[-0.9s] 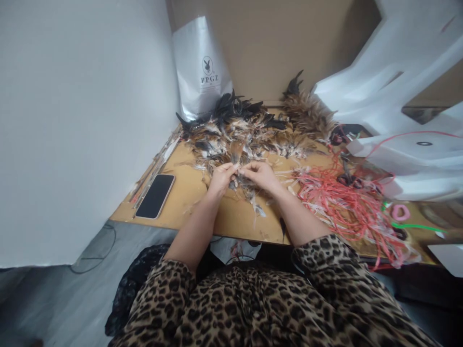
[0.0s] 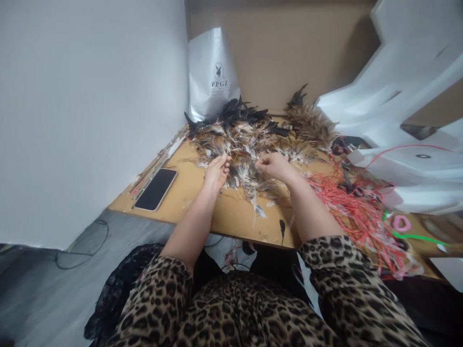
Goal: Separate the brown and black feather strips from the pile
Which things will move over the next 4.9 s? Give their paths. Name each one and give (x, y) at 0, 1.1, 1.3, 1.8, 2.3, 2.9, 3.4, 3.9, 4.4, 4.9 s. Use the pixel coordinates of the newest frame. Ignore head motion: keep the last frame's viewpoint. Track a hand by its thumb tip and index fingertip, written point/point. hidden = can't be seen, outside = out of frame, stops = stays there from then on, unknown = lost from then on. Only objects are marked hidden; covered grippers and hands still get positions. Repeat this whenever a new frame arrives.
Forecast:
bunch of brown feathers: (225, 149) (230, 152) (231, 152) (236, 156) (236, 157) (236, 155) (236, 154) (236, 153) (234, 152) (232, 149)
left hand: (227, 156)/(226, 157) (234, 162)/(234, 163) (235, 163)/(236, 163) (239, 167)/(241, 165) (240, 168)/(241, 166) (241, 165)/(242, 165) (240, 164)/(240, 164) (240, 164)/(240, 166) (237, 164)/(239, 163) (235, 163)/(233, 163)
right hand: (259, 168)/(258, 170) (250, 162)/(252, 164) (252, 157)/(254, 160) (246, 158)/(245, 160) (243, 159)/(242, 161) (242, 159)/(244, 161) (244, 160)/(241, 161) (240, 165)/(240, 165) (246, 162)/(239, 161) (245, 155)/(243, 158)

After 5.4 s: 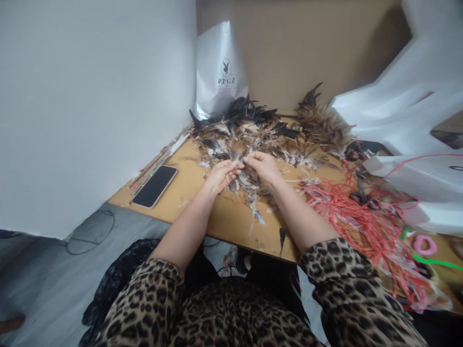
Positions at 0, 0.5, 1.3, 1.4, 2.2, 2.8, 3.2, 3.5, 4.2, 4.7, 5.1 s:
left hand: (238, 163)/(239, 163) (242, 166)/(242, 168) (246, 169)/(246, 172) (245, 170)/(245, 172) (234, 159)/(234, 160) (236, 161)/(236, 162) (238, 163)/(239, 163) (242, 167)/(243, 168) stops
right hand: (244, 158)/(246, 162) (242, 160)/(245, 165) (243, 163)/(248, 166) (241, 163)/(246, 167) (247, 168)/(247, 169) (249, 164)/(252, 164) (247, 164)/(251, 165) (248, 161)/(251, 165) (247, 155)/(252, 161) (245, 158)/(251, 161) (244, 160)/(249, 163)

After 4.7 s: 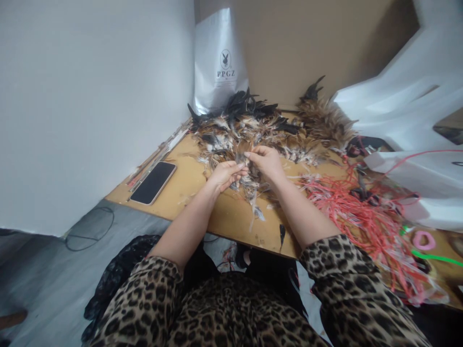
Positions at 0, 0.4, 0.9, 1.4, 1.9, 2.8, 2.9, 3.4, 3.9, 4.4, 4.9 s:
bunch of brown feathers: (239, 154) (239, 154) (237, 152) (237, 152) (239, 152) (245, 149) (244, 149) (244, 151) (231, 147) (234, 150) (226, 145)
left hand: (245, 165)/(244, 167) (244, 166)/(245, 167) (242, 164)/(242, 165) (243, 164)/(244, 166) (245, 164)/(247, 165) (246, 166)/(246, 167) (247, 167)/(247, 168) (247, 167)/(247, 172) (235, 158)/(238, 156) (239, 161)/(243, 159) (229, 153)/(232, 152)
right hand: (245, 153)/(251, 157) (244, 156)/(249, 158) (245, 155)/(245, 157) (242, 158)/(245, 159) (242, 158)/(246, 159) (241, 158)/(248, 165) (241, 159)/(248, 165) (241, 160)/(250, 166) (240, 160)/(241, 151) (240, 164)/(239, 154) (251, 155)/(251, 157)

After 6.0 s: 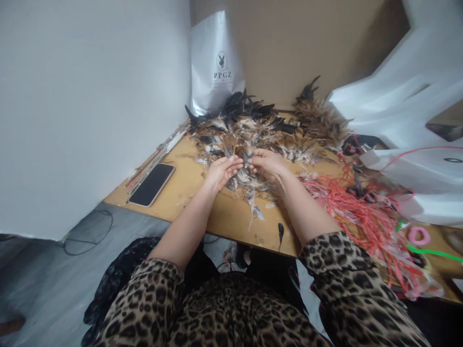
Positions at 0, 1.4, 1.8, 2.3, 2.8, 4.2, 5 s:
left hand: (234, 158)/(237, 158) (241, 162)/(242, 166) (238, 159)/(240, 163) (243, 165)/(243, 168) (241, 163)/(242, 166) (238, 160)/(240, 160) (234, 157)/(235, 159)
right hand: (247, 162)/(250, 157) (242, 159)/(244, 157) (243, 157)/(248, 161) (240, 159)/(250, 166) (241, 158)/(247, 163) (245, 148)/(241, 157) (240, 155)/(240, 157)

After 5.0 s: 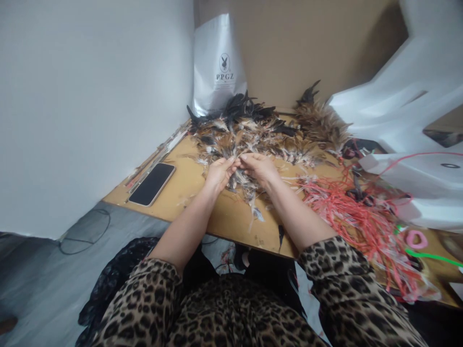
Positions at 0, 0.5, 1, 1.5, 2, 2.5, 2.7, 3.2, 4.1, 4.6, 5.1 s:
bunch of brown feathers: (231, 149) (235, 152) (237, 150) (238, 151) (232, 151) (234, 152) (238, 153) (244, 154) (242, 153) stops
left hand: (235, 158)/(236, 160) (240, 161)/(241, 163) (243, 164)/(243, 166) (245, 164)/(245, 168) (238, 161)/(240, 160) (240, 162)/(241, 163) (244, 165)/(245, 169) (249, 173)/(247, 179) (247, 168)/(245, 173) (243, 163)/(243, 168) (245, 163)/(243, 168)
right hand: (241, 156)/(241, 158) (242, 157)/(244, 160) (242, 159)/(242, 159) (241, 159)/(243, 161) (239, 167)/(239, 151) (240, 167)/(239, 159) (243, 162)/(243, 164) (241, 166)/(256, 170) (242, 159)/(250, 166) (249, 153)/(248, 152) (248, 153)/(249, 153)

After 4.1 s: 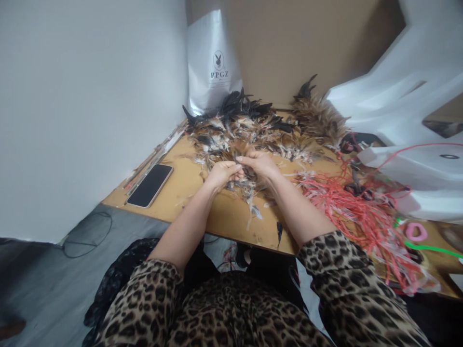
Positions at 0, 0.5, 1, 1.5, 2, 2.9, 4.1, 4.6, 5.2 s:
bunch of brown feathers: (238, 151) (235, 150) (235, 150) (234, 151) (235, 153) (232, 151) (234, 152) (226, 147) (225, 147)
left hand: (244, 166)/(242, 171) (240, 162)/(240, 166) (241, 162)/(240, 167) (239, 163)/(240, 164) (238, 166)/(241, 164) (238, 161)/(237, 164) (240, 163)/(241, 167) (232, 158)/(234, 159) (229, 158)/(231, 158)
right hand: (238, 158)/(247, 164) (245, 151)/(244, 150) (244, 151)/(245, 151) (246, 149)/(247, 152) (243, 154)/(245, 155) (240, 156)/(242, 158) (238, 158)/(241, 160) (245, 157)/(246, 158) (243, 171)/(243, 173)

